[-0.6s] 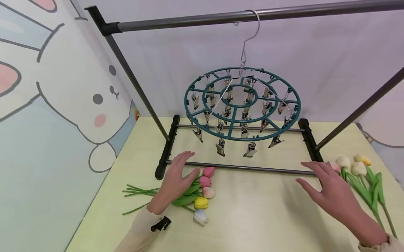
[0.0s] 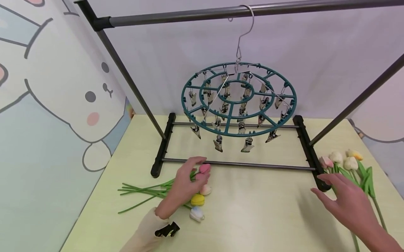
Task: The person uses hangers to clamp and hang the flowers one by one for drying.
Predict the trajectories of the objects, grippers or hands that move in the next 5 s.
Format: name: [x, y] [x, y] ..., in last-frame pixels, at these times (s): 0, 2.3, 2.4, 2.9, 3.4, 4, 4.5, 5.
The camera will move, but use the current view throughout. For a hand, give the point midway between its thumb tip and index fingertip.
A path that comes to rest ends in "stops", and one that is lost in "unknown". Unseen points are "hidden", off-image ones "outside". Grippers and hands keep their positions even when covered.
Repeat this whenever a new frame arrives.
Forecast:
pale pink tulip: [331, 174] hidden [343, 201] [342, 192] [362, 177] [351, 180] [342, 183] [316, 184]
left hand: [209, 169] [255, 174] [256, 174] [256, 174] [266, 173] [275, 172] [283, 173] [293, 174]

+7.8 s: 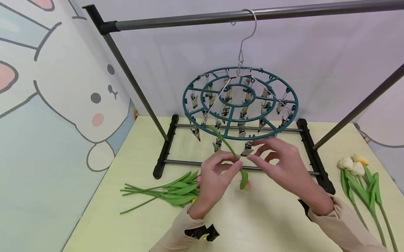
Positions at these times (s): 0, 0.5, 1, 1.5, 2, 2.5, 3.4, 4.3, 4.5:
pale pink tulip: [241, 167] [234, 162] [231, 162] [230, 161] [233, 160] [237, 158] [230, 155] [225, 154] [222, 153]
left hand: [242, 163] [234, 158] [230, 155] [228, 155] [231, 156] [235, 154] [227, 153] [225, 159] [231, 161]
right hand: [253, 152] [250, 150] [251, 154] [257, 154] [259, 157] [257, 157] [254, 156] [280, 159] [289, 159]

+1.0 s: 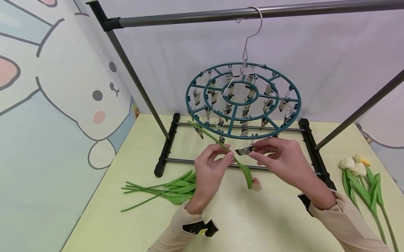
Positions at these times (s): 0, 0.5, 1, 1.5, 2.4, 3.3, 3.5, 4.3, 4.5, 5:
pale pink tulip: [237, 161] [235, 160] [240, 159] [243, 156] [235, 154] [230, 153] [228, 152] [216, 143] stops
left hand: [233, 154] [231, 154] [234, 155] [238, 154] [230, 152] [228, 159] [234, 160] [262, 166] [268, 166] [280, 166]
right hand: [254, 153] [260, 154] [262, 156] [260, 157] [257, 156] [283, 158] [292, 159] [332, 165] [344, 169] [362, 177]

